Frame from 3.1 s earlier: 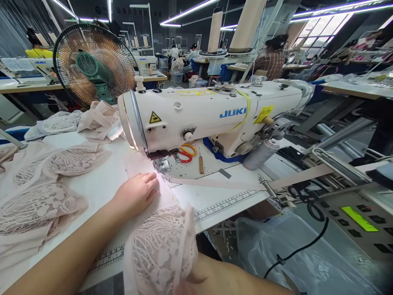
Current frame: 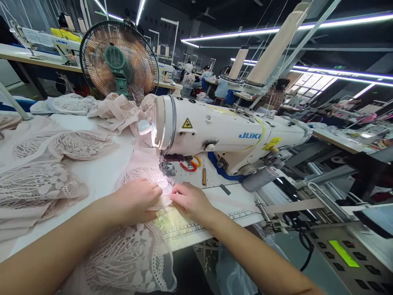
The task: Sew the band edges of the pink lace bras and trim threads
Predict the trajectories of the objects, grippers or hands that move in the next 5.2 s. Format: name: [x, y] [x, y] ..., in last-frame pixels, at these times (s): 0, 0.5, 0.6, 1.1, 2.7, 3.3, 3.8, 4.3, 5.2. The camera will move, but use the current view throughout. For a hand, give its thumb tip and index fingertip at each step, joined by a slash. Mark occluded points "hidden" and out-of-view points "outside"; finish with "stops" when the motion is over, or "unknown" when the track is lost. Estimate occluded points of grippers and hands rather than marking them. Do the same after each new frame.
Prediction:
pink lace bra: [138, 220] [143, 219] [140, 218] [137, 204] [135, 202] [138, 194] [142, 201] [146, 202] [146, 201]
left hand: [152, 212]/[156, 203] [153, 199]/[162, 205] [157, 196]/[162, 203] [155, 181]/[160, 185] unknown
right hand: [174, 198]/[173, 203] [169, 197]/[172, 202] [169, 195]/[171, 200] [170, 197]/[164, 182] [164, 199]/[169, 203] [155, 209]/[153, 208] [167, 203]/[164, 204] [173, 201]/[169, 204] [175, 197]/[168, 195]

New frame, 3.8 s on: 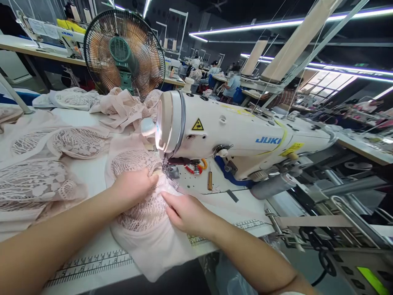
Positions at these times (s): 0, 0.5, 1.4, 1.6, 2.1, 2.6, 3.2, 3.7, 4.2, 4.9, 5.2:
pink lace bra: [142, 205] [147, 207] [147, 205] [148, 206] [152, 200] [153, 192] [151, 176] [150, 169] [149, 163] [142, 157] [138, 155]
left hand: [143, 188]/[150, 181] [153, 186]/[148, 192] [163, 181]/[161, 180] [162, 181]/[161, 179] [151, 184]/[151, 181] [147, 210]/[147, 179] [141, 186]/[148, 160] [143, 176]/[144, 154] [142, 166]/[141, 152] [161, 226]/[166, 199] [157, 215]/[161, 191]
right hand: [169, 210]/[166, 210] [176, 207]/[172, 210] [178, 202]/[171, 200] [177, 201]/[169, 195] [174, 194]/[174, 194] [186, 201]/[183, 204] [186, 203]/[170, 181] [186, 206]/[169, 183] [187, 204]/[169, 184] [190, 210]/[187, 217] [188, 211]/[182, 215]

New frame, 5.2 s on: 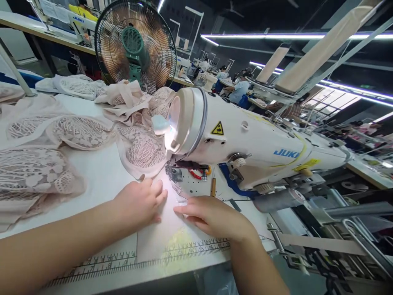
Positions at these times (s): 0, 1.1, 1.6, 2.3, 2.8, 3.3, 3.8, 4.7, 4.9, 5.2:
pink lace bra: [141, 152] [144, 152] [144, 147] [145, 147] [143, 145] [135, 144] [124, 138] [120, 138] [121, 132] [122, 130]
left hand: [156, 218]/[162, 193] [157, 212]/[161, 201] [148, 189]/[158, 190] [150, 189]/[162, 187] [149, 180]/[161, 172] [144, 174]/[145, 177] [122, 151]/[121, 151] [110, 163]/[101, 161] [121, 157]/[111, 161] [124, 160]/[116, 162]
right hand: [190, 218]/[183, 221] [183, 216]/[173, 209] [173, 205]/[168, 192] [171, 202]/[167, 187] [171, 201]/[167, 187] [170, 203]/[166, 188] [163, 204]/[161, 197] [137, 149]/[137, 153] stops

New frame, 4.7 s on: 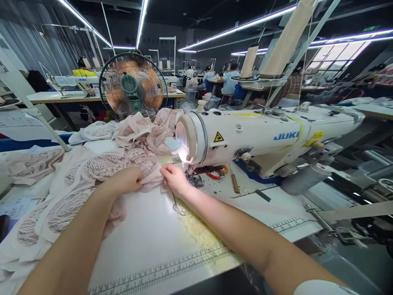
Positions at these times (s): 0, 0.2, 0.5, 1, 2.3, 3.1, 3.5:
pink lace bra: [144, 164] [147, 158] [150, 156] [152, 153] [155, 152] [156, 154] [154, 159]
left hand: [142, 186]/[136, 186] [150, 179]/[143, 184] [153, 181]/[147, 184] [155, 177]/[146, 181] [150, 172]/[142, 176] [147, 176]/[140, 179] [146, 190]/[141, 189]

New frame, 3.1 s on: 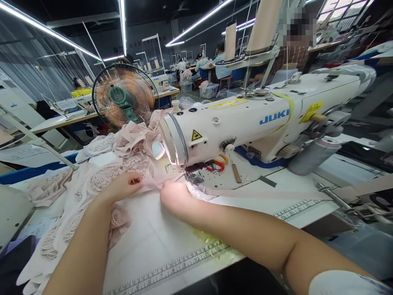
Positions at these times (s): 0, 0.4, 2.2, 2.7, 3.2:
pink lace bra: [140, 164] [141, 168] [140, 137] [136, 145] [136, 147]
left hand: [144, 183]/[138, 187] [146, 196]/[141, 196] [168, 153]/[167, 148] [145, 171]/[142, 166] unknown

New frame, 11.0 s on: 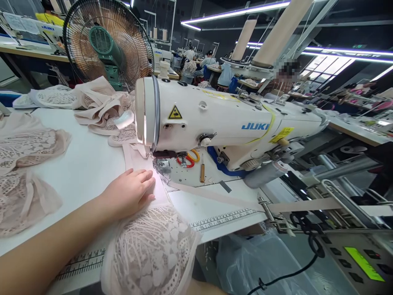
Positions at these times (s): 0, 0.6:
pink lace bra: [150, 242] [144, 223]
left hand: [151, 194]/[153, 185] [146, 188]/[148, 187]
right hand: outside/[130, 293] [129, 294]/[112, 261]

